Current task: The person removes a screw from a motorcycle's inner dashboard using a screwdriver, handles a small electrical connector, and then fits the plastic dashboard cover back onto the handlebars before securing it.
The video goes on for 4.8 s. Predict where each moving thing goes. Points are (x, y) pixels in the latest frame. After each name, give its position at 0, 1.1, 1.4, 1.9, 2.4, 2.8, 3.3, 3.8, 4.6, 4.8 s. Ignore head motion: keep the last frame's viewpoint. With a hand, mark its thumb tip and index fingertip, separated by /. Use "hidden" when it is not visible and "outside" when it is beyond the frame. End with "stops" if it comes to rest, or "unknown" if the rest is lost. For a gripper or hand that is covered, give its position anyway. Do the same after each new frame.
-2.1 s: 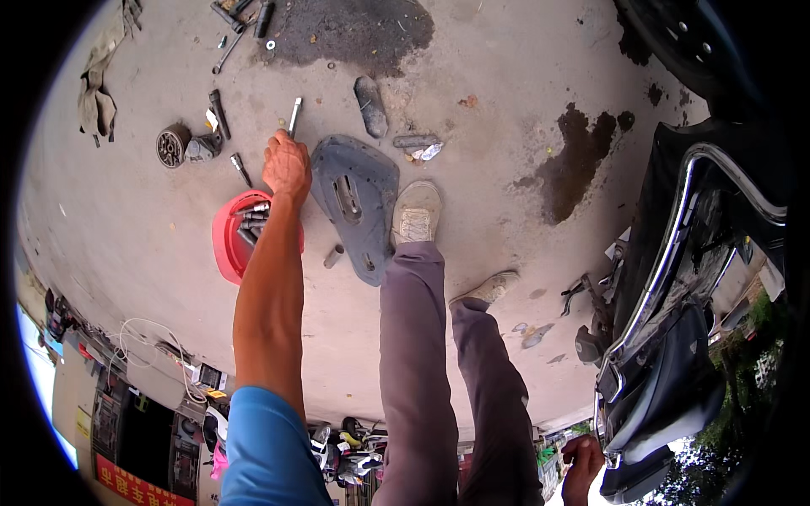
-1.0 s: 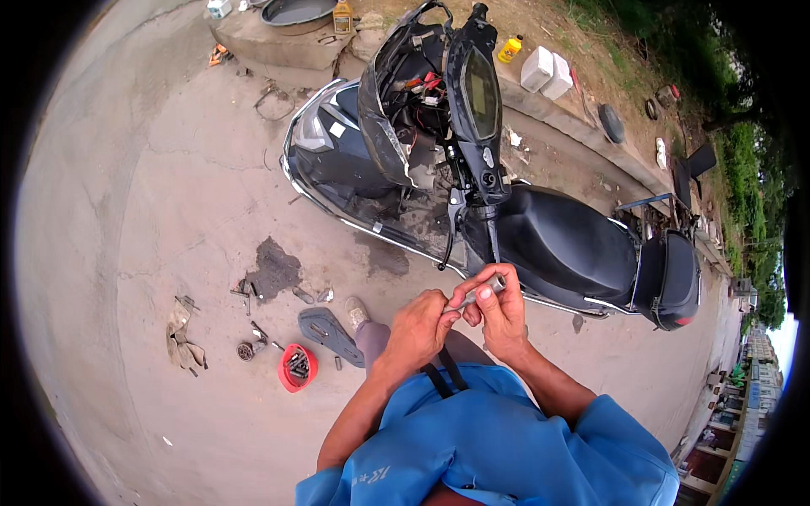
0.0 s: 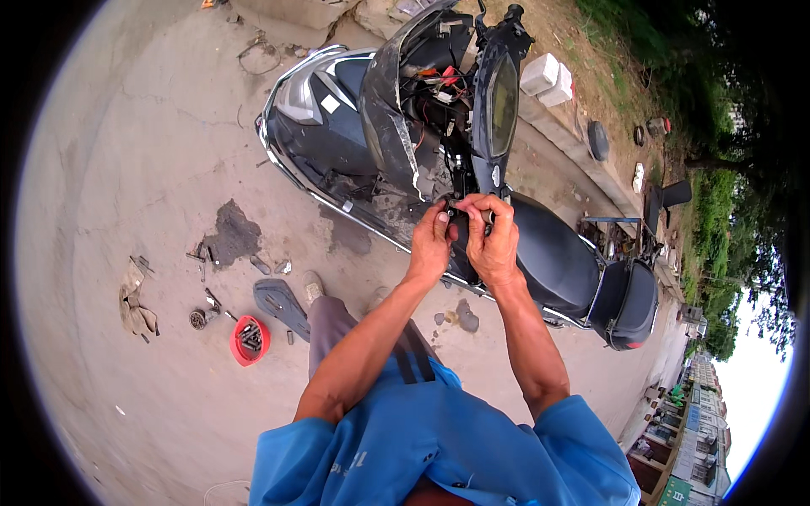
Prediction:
metal socket wrench: (478, 215) (492, 224) (513, 214) (499, 211) (509, 221) (520, 228) (504, 224) (494, 225) (488, 220) (478, 217)
left hand: (445, 213)/(448, 205) (445, 212)/(446, 203) (451, 211)/(445, 200) (453, 202)/(454, 190) (450, 202)/(447, 191) (449, 203)/(448, 199) (459, 212)/(449, 196) (454, 216)/(444, 192) (450, 216)/(443, 193) (449, 205)/(443, 183)
right hand: (470, 208)/(479, 203) (489, 223)/(503, 224) (514, 208)/(528, 208) (497, 206)/(512, 205) (510, 217)/(528, 215) (524, 225)/(540, 221) (508, 223)/(526, 220) (488, 219)/(501, 219) (485, 213)/(496, 214) (467, 202)/(476, 200)

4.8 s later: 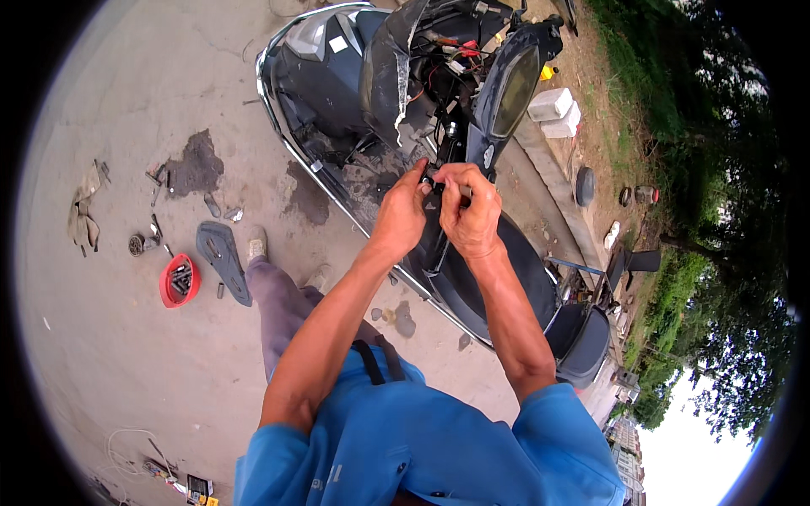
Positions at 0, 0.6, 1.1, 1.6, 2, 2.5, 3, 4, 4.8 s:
metal socket wrench: (456, 192) (522, 306) (465, 364) (325, 433) (234, 439) (255, 429) (227, 406) (254, 355) (302, 386)
small black electrical connector: hidden hidden hidden (278, 365) (278, 365) (278, 365) (278, 365) (275, 364) (324, 396)
scooter handlebar with dashboard: (513, 95) (515, 99) (464, 134) (490, 70) (482, 36) outside outside hidden hidden
left hand: (424, 181)/(424, 157) (421, 189)/(414, 199) (409, 172)/(394, 190) (377, 127)/(374, 132) (374, 75)/(371, 97) (376, 20)/(371, 43) outside/(401, 7) (437, 155)/(409, 170) (423, 134)/(398, 152)
right hand: (448, 174)/(459, 172) (532, 303)/(542, 301) (469, 361)/(478, 357) (337, 430)/(338, 431) (245, 438)/(242, 438) (266, 429)/(262, 429) (243, 406)/(236, 405) (268, 356)/(261, 361) (310, 386)/(312, 384)

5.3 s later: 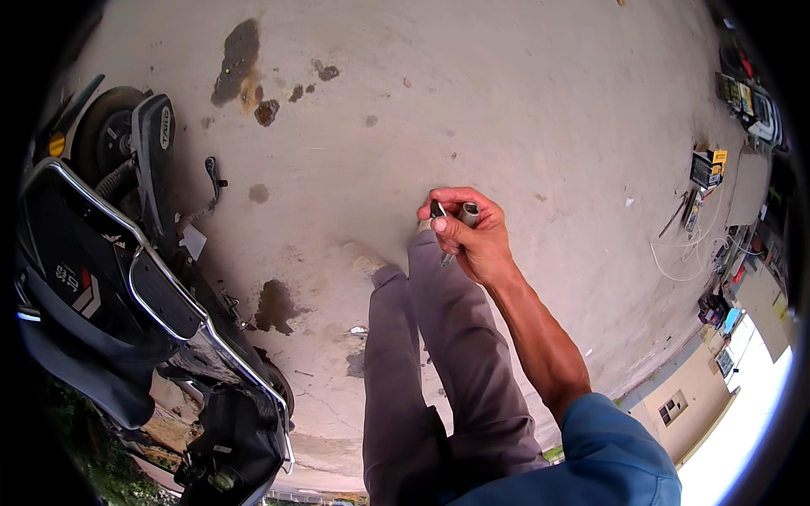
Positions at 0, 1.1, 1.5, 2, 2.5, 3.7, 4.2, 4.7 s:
metal socket wrench: (461, 231) outside hidden hidden outside outside outside outside
small black electrical connector: (437, 209) outside hidden hidden outside outside outside outside
left hand: (219, 497)/(225, 486) outside outside outside outside outside (200, 495)/(229, 491) (194, 505)/(230, 503)
right hand: (436, 221)/(435, 193) outside outside outside outside outside outside outside

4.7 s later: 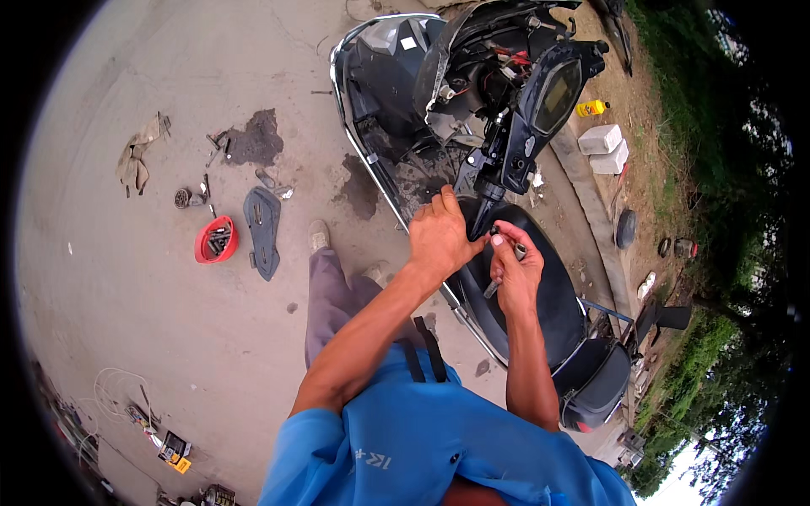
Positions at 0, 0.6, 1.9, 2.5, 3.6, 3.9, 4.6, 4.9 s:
metal socket wrench: (505, 271) (513, 249) (487, 276) (418, 248) hidden hidden hidden hidden
scuffed black plastic handlebar cover: (453, 57) (453, 57) (453, 57) (453, 57) (453, 57) (459, 41) stops
left hand: (482, 237)/(440, 184) (488, 252)/(457, 204) (457, 206)/(483, 247) (476, 234)/(471, 244) (371, 77)/(368, 85) (389, 69)/(380, 76) (432, 54)/(404, 34) (433, 59)/(405, 42)
right hand: (493, 236)/(494, 225) (492, 233)/(499, 218) (490, 254)/(492, 242) (407, 241)/(414, 224) (448, 201)/(424, 197) (447, 201)/(421, 194) (438, 203)/(412, 195) (440, 205)/(411, 198)

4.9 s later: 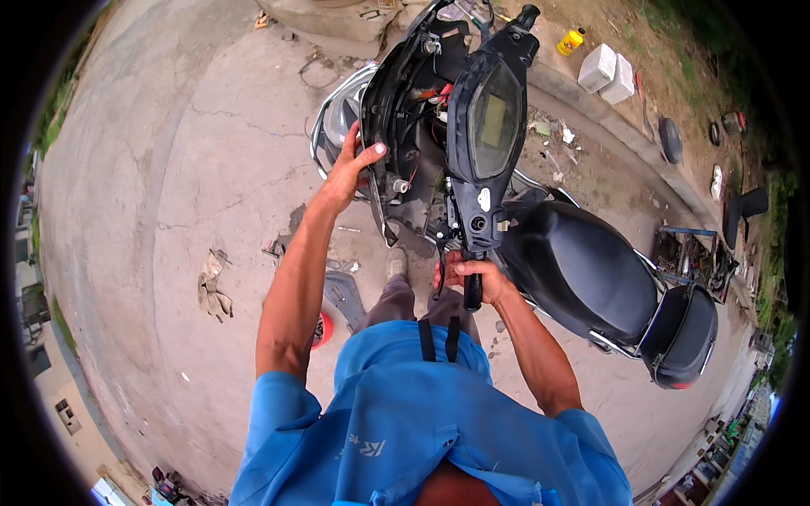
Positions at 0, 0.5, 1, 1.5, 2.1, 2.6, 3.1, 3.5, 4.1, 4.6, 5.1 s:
scuffed black plastic handlebar cover: (387, 116) (390, 120) (394, 112) (420, 99) (419, 106) (414, 105) (407, 111) (408, 112) (415, 114) (413, 105) (409, 99)
scooter handlebar with dashboard: (494, 124) (492, 124) (489, 122) (492, 121) (488, 123) (487, 123) (488, 123) (486, 119) (487, 115) (477, 127) (469, 128)
left hand: (379, 147)/(356, 127) (382, 156)/(361, 129) (399, 176)/(365, 135) (443, 183)/(380, 128) (400, 137)/(373, 120) (387, 130)/(370, 120) (380, 82)/(389, 98) (374, 88)/(383, 97) (380, 91)/(390, 94) (395, 80)/(398, 91) (387, 81)/(390, 86)
right hand: (458, 265)/(435, 264) (459, 266)/(437, 267) (449, 264)/(424, 251) (444, 261)/(428, 250) (453, 256)/(446, 239) (450, 257)/(444, 239) (480, 149)/(524, 119) (452, 131)/(490, 96) (459, 135)/(498, 101) (472, 89)/(521, 71) (467, 80)/(513, 62)

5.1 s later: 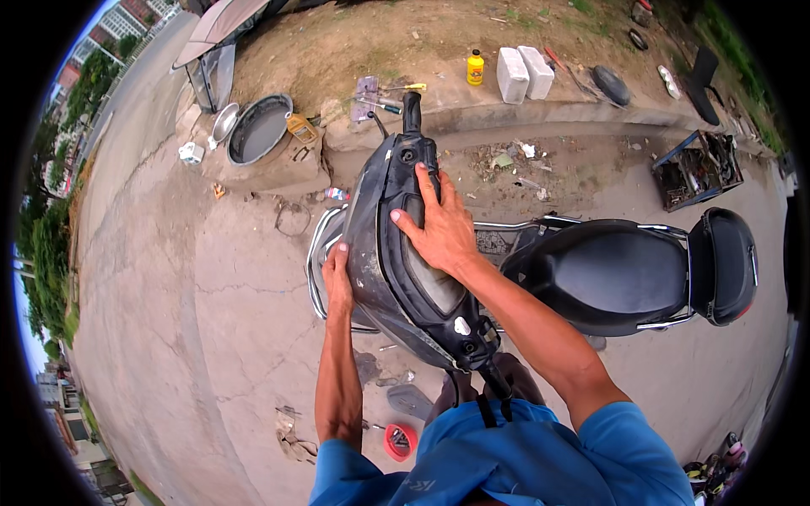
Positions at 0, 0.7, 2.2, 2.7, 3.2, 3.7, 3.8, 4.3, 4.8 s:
scuffed black plastic handlebar cover: (364, 250) (363, 247) (332, 269) (332, 259) (360, 262) (372, 248) (370, 244) (330, 277) hidden
scooter handlebar with dashboard: (424, 253) (423, 252) (373, 281) (377, 282) (404, 276) (418, 266) (419, 264) (394, 311) hidden
left hand: (340, 240)/(347, 236) (342, 241)/(343, 223) (348, 239)/(323, 235) (347, 241)/(323, 237) (365, 239)/(339, 234) (380, 234)/(348, 232) (384, 235)/(348, 234) (363, 307)/(326, 311) (355, 295)/(317, 317)
right hand: (397, 214)/(426, 165) (396, 213)/(425, 165) (513, 284)/(511, 277) (544, 213)/(539, 211) (527, 219)/(522, 219) (495, 188)/(492, 185) (482, 174)/(480, 170) (432, 143)/(432, 133) (397, 133)/(388, 119)

